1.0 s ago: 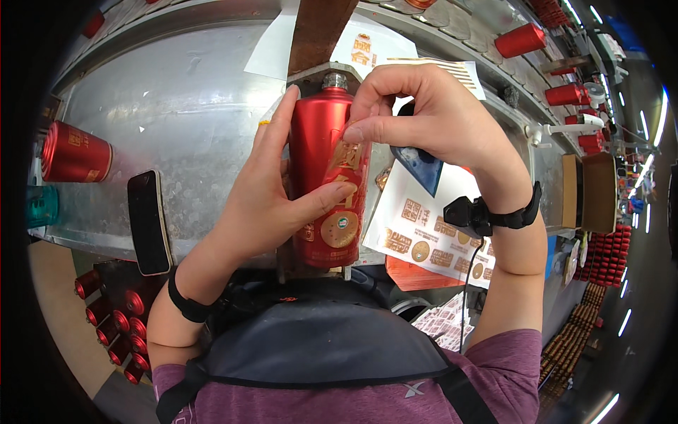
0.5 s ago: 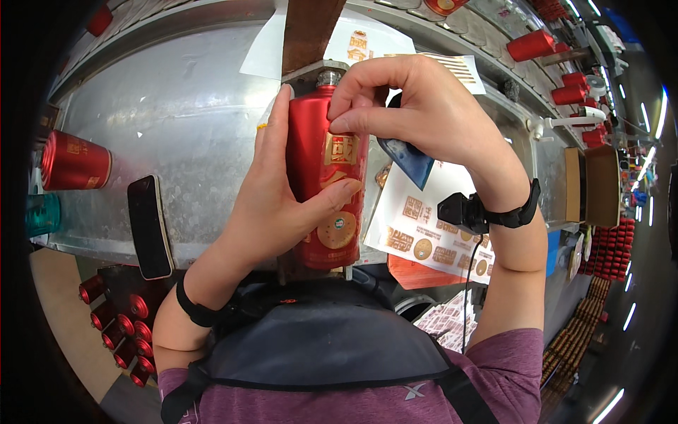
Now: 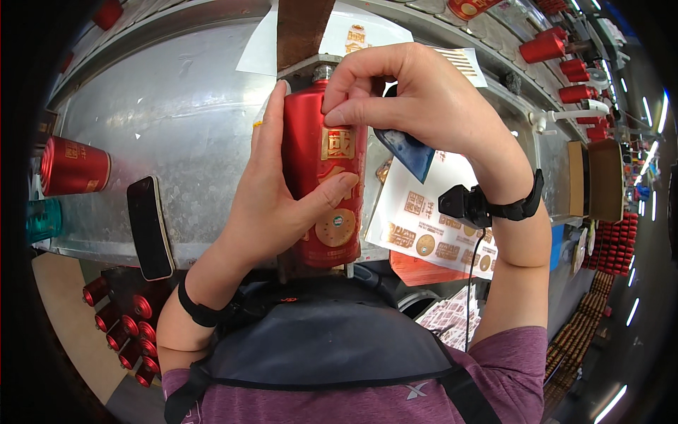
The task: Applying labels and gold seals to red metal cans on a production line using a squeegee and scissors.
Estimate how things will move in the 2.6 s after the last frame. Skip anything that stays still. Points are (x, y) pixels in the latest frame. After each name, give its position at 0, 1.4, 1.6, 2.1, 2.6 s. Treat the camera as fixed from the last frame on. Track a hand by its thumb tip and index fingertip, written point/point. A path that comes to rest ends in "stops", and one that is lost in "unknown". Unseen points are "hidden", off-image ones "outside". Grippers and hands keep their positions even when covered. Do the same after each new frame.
blue squeegee: (408, 151) (393, 222) (386, 226) (380, 226) (378, 226)
gold character label decal: (338, 158) (323, 154) stops
left hand: (348, 182)/(280, 92) (328, 173)/(289, 102) (326, 170)/(289, 98) (314, 162)/(282, 96) (313, 119)/(300, 84)
right hand: (343, 116)/(344, 111) (351, 176)/(355, 118) (341, 183)/(352, 114) (339, 183)/(348, 115) (341, 175)/(346, 115)

